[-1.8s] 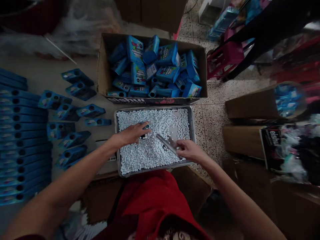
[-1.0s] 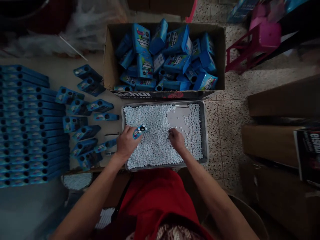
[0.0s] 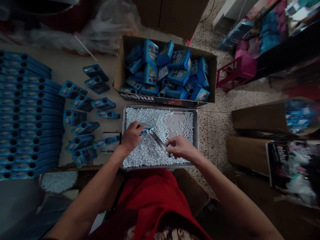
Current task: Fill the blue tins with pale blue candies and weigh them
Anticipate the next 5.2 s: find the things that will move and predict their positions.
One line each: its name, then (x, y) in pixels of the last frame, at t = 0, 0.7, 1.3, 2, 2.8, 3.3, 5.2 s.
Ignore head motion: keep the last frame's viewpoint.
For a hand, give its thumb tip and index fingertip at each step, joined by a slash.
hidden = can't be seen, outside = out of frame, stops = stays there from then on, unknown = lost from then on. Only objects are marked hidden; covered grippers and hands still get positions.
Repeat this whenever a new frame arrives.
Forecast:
metal scoop: (160, 142) (161, 140) (155, 138) (154, 140) (166, 139) (158, 137) (177, 135)
blue tin: (145, 131) (143, 129) (140, 127) (146, 129) (139, 129) (139, 130) (74, 76)
left hand: (140, 133)/(146, 127) (146, 131)/(141, 128) (138, 130)/(138, 124) (140, 132)/(144, 125) (141, 134)/(138, 127) (136, 132)/(137, 127) (152, 74)/(142, 67)
right hand: (168, 152)/(164, 151) (161, 142)/(160, 140) (163, 149)/(161, 146) (161, 148)/(160, 147) (173, 145)/(170, 143) (167, 141)/(162, 140) (180, 142)/(179, 141)

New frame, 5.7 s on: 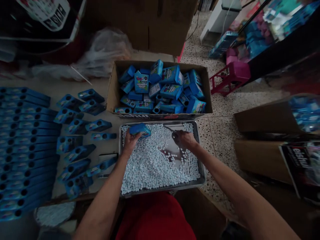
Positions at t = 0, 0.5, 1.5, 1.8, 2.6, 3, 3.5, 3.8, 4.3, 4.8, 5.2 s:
metal scoop: (170, 130) (167, 147) (155, 159) (154, 155) (169, 155) (164, 155) (162, 159) (170, 158) (173, 146) (163, 151) (158, 154)
blue tin: (140, 130) (147, 139) (144, 145) (142, 145) (160, 143) (148, 141) (149, 147) (147, 144) (156, 140) (143, 140) (144, 142)
left hand: (141, 134)/(137, 131) (147, 142)/(143, 140) (148, 144)/(151, 145) (140, 150)/(141, 140) (161, 146)/(156, 141) (146, 145)/(146, 138) (144, 151)/(148, 144) (147, 150)/(145, 142) (159, 143)/(153, 138) (145, 143)/(141, 138) (140, 147)/(142, 140)
right hand: (177, 137)/(176, 134) (171, 155)/(167, 154) (161, 161)/(159, 162) (165, 162)/(163, 162) (169, 161)/(167, 158) (176, 171)/(176, 171) (171, 170)/(170, 169) (180, 170)/(178, 168) (177, 154)/(175, 152) (171, 166)/(168, 163) (168, 164)/(168, 165)

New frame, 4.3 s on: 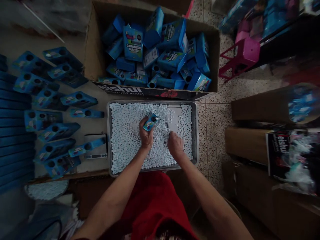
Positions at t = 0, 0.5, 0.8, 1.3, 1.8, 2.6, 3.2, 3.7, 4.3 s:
metal scoop: (169, 129) (157, 134) (152, 137) (152, 141) (168, 147) (166, 143) (168, 139) (177, 117) (174, 130)
blue tin: (150, 122) (135, 121) (137, 123) (141, 128) (129, 135) (43, 82) (70, 87) (85, 89) (85, 89)
blue tin: (109, 81) (109, 81) (109, 81) (109, 81) (109, 81) (109, 81) (109, 81) (106, 60) (138, 123)
left hand: (154, 125)/(147, 120) (137, 124)/(133, 118) (131, 128)/(134, 121) (133, 132)/(136, 125) (128, 140)/(125, 133) (47, 90)/(29, 73) (102, 79)/(105, 73) (104, 64)/(101, 54) (137, 130)/(132, 124)
right hand: (172, 138)/(170, 136) (165, 149)/(162, 146) (163, 147)/(163, 147) (162, 153)/(160, 153) (176, 149)/(171, 149) (171, 146)/(168, 146) (180, 147)/(176, 147) (182, 130)/(182, 128) (176, 141)/(176, 141)

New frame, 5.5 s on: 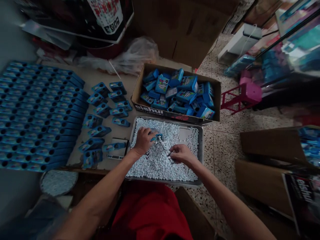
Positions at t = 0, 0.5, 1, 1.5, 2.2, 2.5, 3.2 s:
metal scoop: (165, 148) (167, 149) (176, 151) (174, 150) (170, 150) (181, 161) (162, 147)
blue tin: (155, 137) (157, 138) (162, 139) (155, 134) (157, 139) (149, 138) (143, 142)
left hand: (152, 139)/(157, 133) (156, 142)/(159, 135) (162, 141)/(159, 135) (153, 136)/(155, 131) (154, 142)/(157, 137) (148, 142)/(148, 136) (140, 147)/(143, 140)

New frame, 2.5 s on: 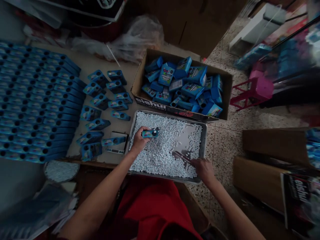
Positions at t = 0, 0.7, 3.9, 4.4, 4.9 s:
metal scoop: (182, 157) (163, 144) (162, 145) (166, 148) (158, 148)
blue tin: (150, 134) (144, 137) (112, 122) stops
blue tin: (162, 97) (162, 97) (136, 124) (142, 130) (147, 133)
left hand: (149, 138)/(149, 131) (141, 143)/(143, 136) (137, 133)/(133, 124) (143, 128)/(138, 125) (152, 138)/(148, 131)
right hand: (193, 162)/(188, 162) (174, 147)/(169, 146) (164, 147)/(164, 145) (167, 158)/(166, 155) (162, 154)/(161, 152)

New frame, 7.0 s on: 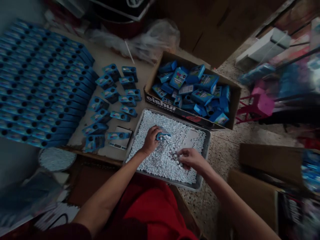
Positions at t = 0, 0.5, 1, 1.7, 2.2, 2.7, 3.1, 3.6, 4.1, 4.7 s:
metal scoop: (173, 151) (173, 150) (183, 153) (174, 146) (175, 152) (177, 153) (171, 154) (165, 146) (177, 149) (186, 157)
blue tin: (163, 136) (162, 138) (158, 133) (165, 131) (160, 136) (161, 136) (147, 137) (148, 139) (150, 137) (114, 103)
left hand: (159, 141)/(163, 133) (161, 141)/(164, 136) (160, 136)/(157, 130) (165, 134)/(162, 129) (158, 139)/(160, 133) (158, 139)/(161, 133) (148, 141)/(148, 133) (146, 142)/(149, 136) (147, 140)/(150, 135) (114, 109)/(112, 103)
right hand: (180, 162)/(178, 159) (177, 156)/(176, 157) (187, 164)/(187, 163) (176, 153)/(173, 150) (184, 163)/(178, 161) (186, 163)/(182, 162) (176, 158)/(172, 156) (177, 151)/(171, 151) (187, 156)/(184, 155) (193, 168)/(191, 166)

